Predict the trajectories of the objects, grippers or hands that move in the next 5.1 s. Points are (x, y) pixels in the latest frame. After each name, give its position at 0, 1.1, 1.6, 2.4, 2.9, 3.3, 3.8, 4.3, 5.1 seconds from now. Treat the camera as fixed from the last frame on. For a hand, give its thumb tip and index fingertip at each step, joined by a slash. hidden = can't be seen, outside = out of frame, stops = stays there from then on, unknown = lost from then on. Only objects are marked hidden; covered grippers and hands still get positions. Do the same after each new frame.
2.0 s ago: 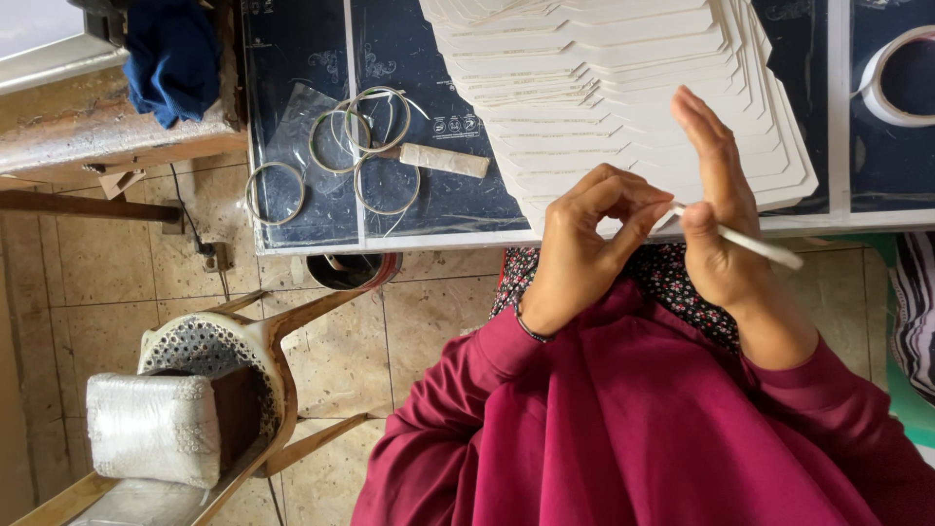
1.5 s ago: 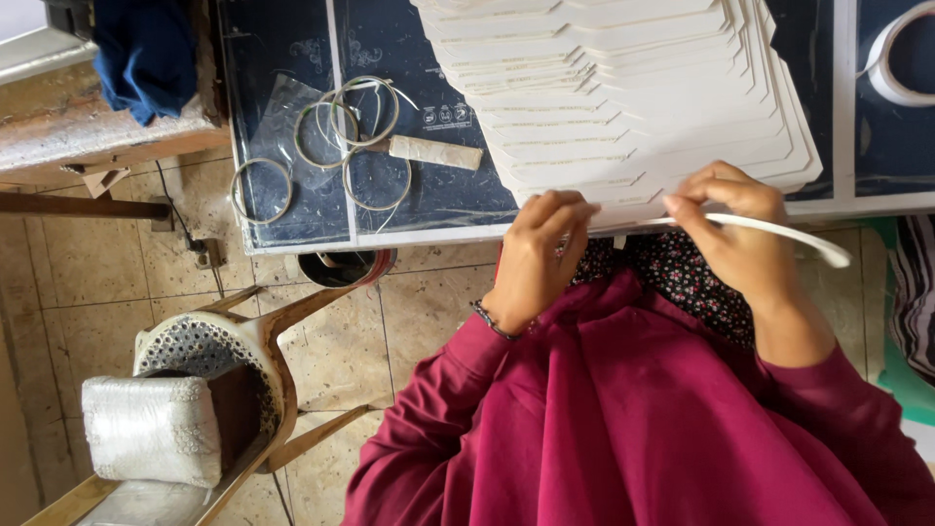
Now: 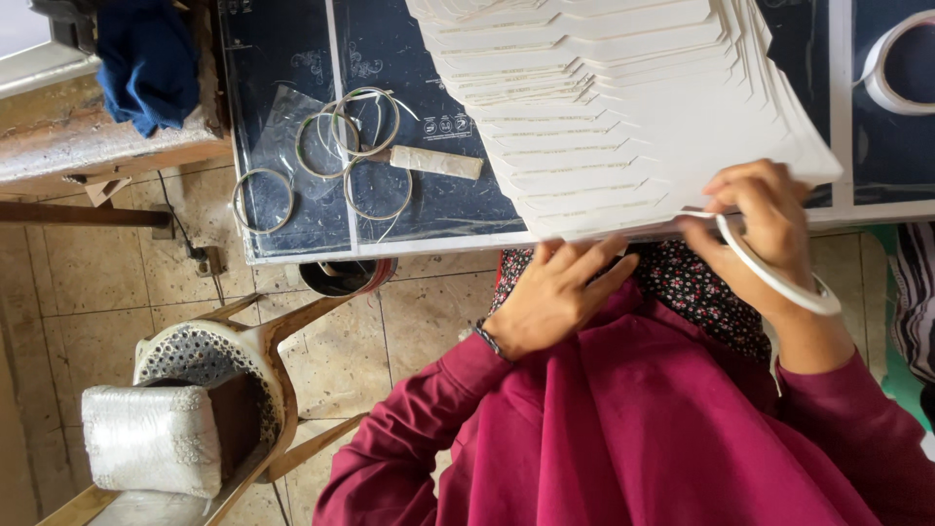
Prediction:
thin white tape roll: (777, 266) (759, 284) (666, 265) (745, 265) (753, 250) (774, 265) (754, 284) (661, 265) (753, 264)
fanned stack of white cardboard blanks: (628, 102) (622, 115) (622, 115) (622, 115) (622, 104) (623, 110) (618, 120) stops
left hand: (604, 280)/(632, 258) (645, 196)/(630, 192) (536, 233)/(532, 229) (590, 247)/(597, 234) (621, 283)/(616, 277) (644, 203)/(633, 196) (644, 202)/(632, 197) (547, 240)/(538, 233) (639, 256)/(659, 233)
right hand: (687, 217)/(715, 214) (737, 212)/(713, 234) (580, 216)/(594, 241) (650, 216)/(693, 222) (679, 172)/(694, 194) (685, 201)/(680, 198) (694, 209)/(702, 219) (574, 220)/(591, 241) (661, 222)/(693, 223)

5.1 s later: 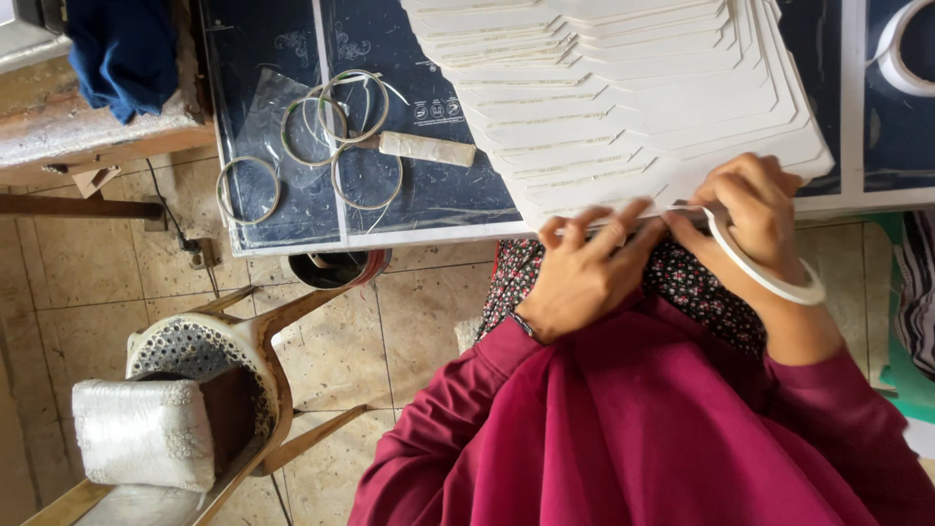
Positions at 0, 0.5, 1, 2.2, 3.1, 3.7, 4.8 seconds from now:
thin white tape roll: (764, 254) (776, 233) (765, 282) (753, 254) (767, 265) (684, 251) (767, 259)
left hand: (644, 246)/(665, 221) (634, 196)/(642, 189) (644, 184)/(631, 179) (600, 235)/(624, 213) (652, 186)/(634, 181) (521, 211)/(519, 214) (637, 258)/(664, 233)
right hand: (667, 209)/(701, 211) (668, 194)/(682, 178) (738, 204)/(713, 233) (656, 199)/(703, 207) (700, 185)/(711, 179) (588, 214)/(600, 234) (667, 208)/(701, 204)

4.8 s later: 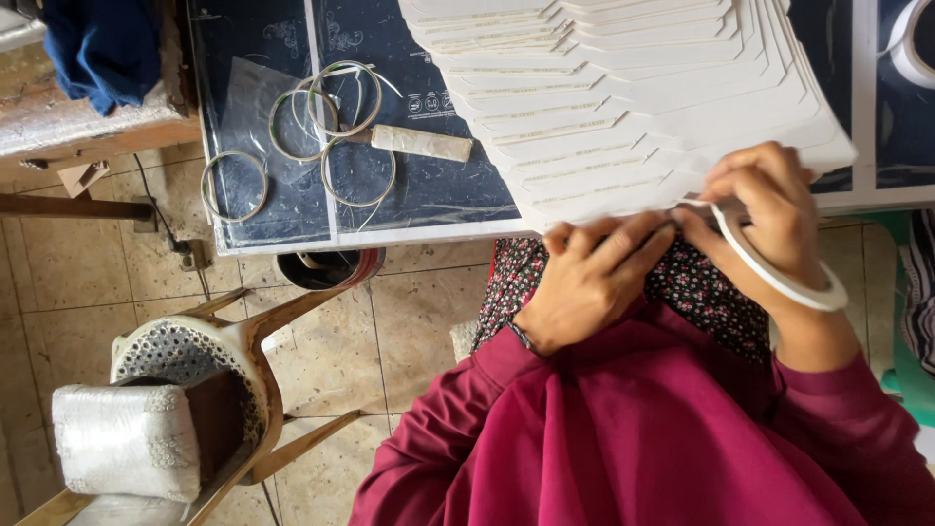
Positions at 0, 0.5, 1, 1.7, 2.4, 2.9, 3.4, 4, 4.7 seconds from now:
thin white tape roll: (779, 259) (784, 239) (764, 268) (669, 255) (768, 256) (760, 239) (776, 259) (683, 256) (770, 252)
left hand: (640, 259)/(670, 232) (637, 224)/(631, 236) (659, 190)/(639, 180) (546, 228)/(532, 223) (605, 243)/(618, 220) (623, 270)/(619, 264) (653, 186)/(636, 180) (517, 204)/(513, 208) (553, 223)/(549, 229)
right hand: (673, 206)/(708, 202) (677, 196)/(685, 179) (715, 200)/(721, 214) (574, 206)/(586, 230) (660, 196)/(713, 210) (706, 153)/(697, 180) (713, 181)/(725, 186) (583, 210)/(593, 236) (668, 194)/(711, 212)

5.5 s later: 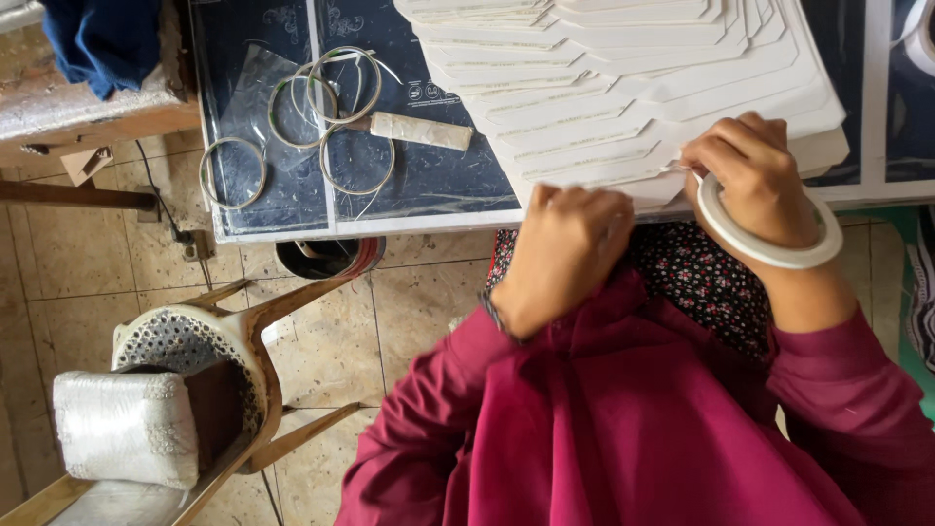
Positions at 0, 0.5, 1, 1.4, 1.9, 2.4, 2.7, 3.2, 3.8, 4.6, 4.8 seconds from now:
thin white tape roll: (768, 219) (772, 275) (678, 246) (725, 246) (766, 246) (766, 223) (768, 249) (773, 241) (676, 250) (788, 249) (756, 227)
left hand: (631, 216)/(623, 226) (651, 172)/(638, 167) (518, 208)/(513, 205) (541, 217)/(533, 213) (625, 233)/(642, 206) (626, 239)/(615, 243) (654, 179)/(633, 168) (631, 159)/(627, 144) (541, 221)/(527, 214) (629, 260)/(641, 227) (621, 258)/(614, 256)
right hand: (703, 162)/(690, 169) (750, 196)/(735, 227) (581, 203)/(593, 227) (628, 198)/(654, 206) (660, 190)/(702, 199) (706, 154)/(692, 171) (707, 163)/(712, 146) (671, 177)/(671, 215) (586, 202)/(611, 220) (728, 165)/(727, 194) (702, 136)/(696, 170)

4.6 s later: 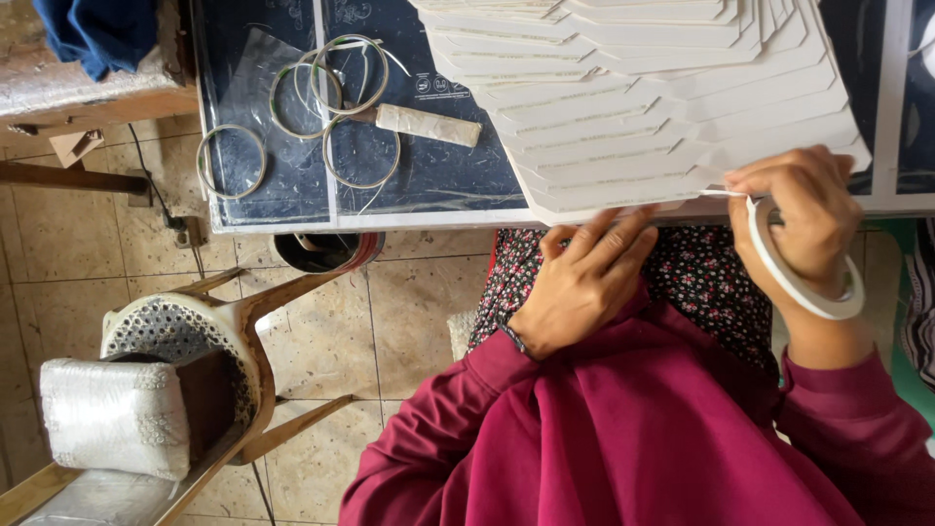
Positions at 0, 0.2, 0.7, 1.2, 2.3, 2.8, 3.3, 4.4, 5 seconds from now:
thin white tape roll: (804, 259) (772, 236) (777, 263) (724, 251) (782, 256) (789, 231) (769, 283) (787, 247) (788, 254)
left hand: (639, 264)/(653, 231) (632, 262)/(624, 259) (659, 186)/(642, 177) (530, 169)/(528, 168) (643, 235)/(663, 206) (641, 232)/(635, 225) (668, 184)/(651, 175) (552, 215)/(546, 210) (627, 272)/(639, 233)
right hand: (746, 171)/(743, 201) (720, 141)/(713, 174) (720, 180)/(728, 188) (618, 201)/(618, 224) (673, 198)/(715, 200) (693, 175)/(703, 173) (733, 208)/(731, 223) (681, 188)/(717, 199) (730, 160)/(723, 191)

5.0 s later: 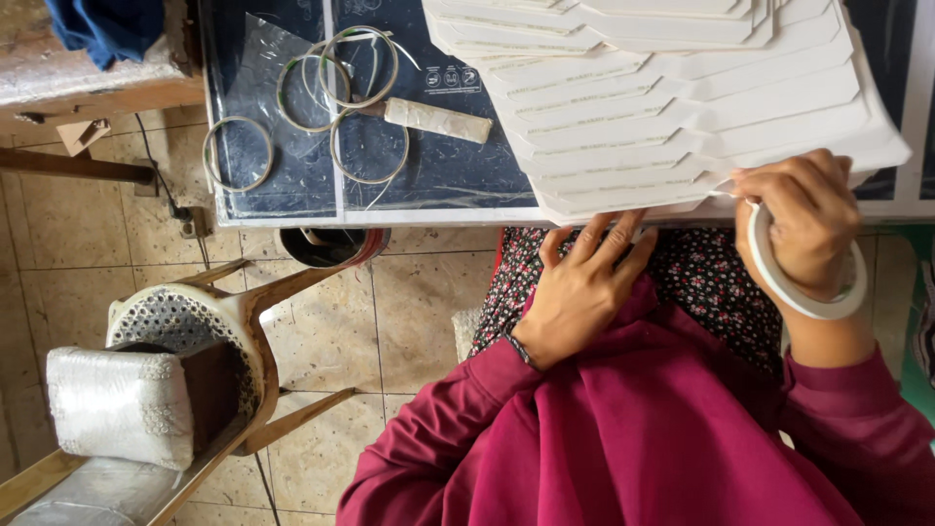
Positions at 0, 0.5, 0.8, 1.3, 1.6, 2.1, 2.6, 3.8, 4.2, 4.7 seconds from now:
thin white tape roll: (806, 260) (817, 259) (827, 291) (696, 250) (714, 257) (787, 259) (786, 239) (704, 247) (762, 250) (791, 255)
left hand: (639, 274)/(652, 234) (682, 182)/(662, 171) (681, 178)/(665, 170) (546, 207)/(539, 209) (561, 216)/(551, 210) (635, 228)/(651, 203) (643, 268)/(635, 265) (543, 205)/(538, 207) (560, 214)/(550, 208) (655, 240)/(670, 202)
right hand: (749, 162)/(741, 194) (743, 171)/(754, 139) (807, 199)/(777, 234) (597, 197)/(605, 224) (612, 204)/(647, 214) (682, 193)/(729, 204) (735, 145)/(729, 178) (602, 196)/(614, 224) (658, 192)/(692, 206) (694, 196)/(731, 204)

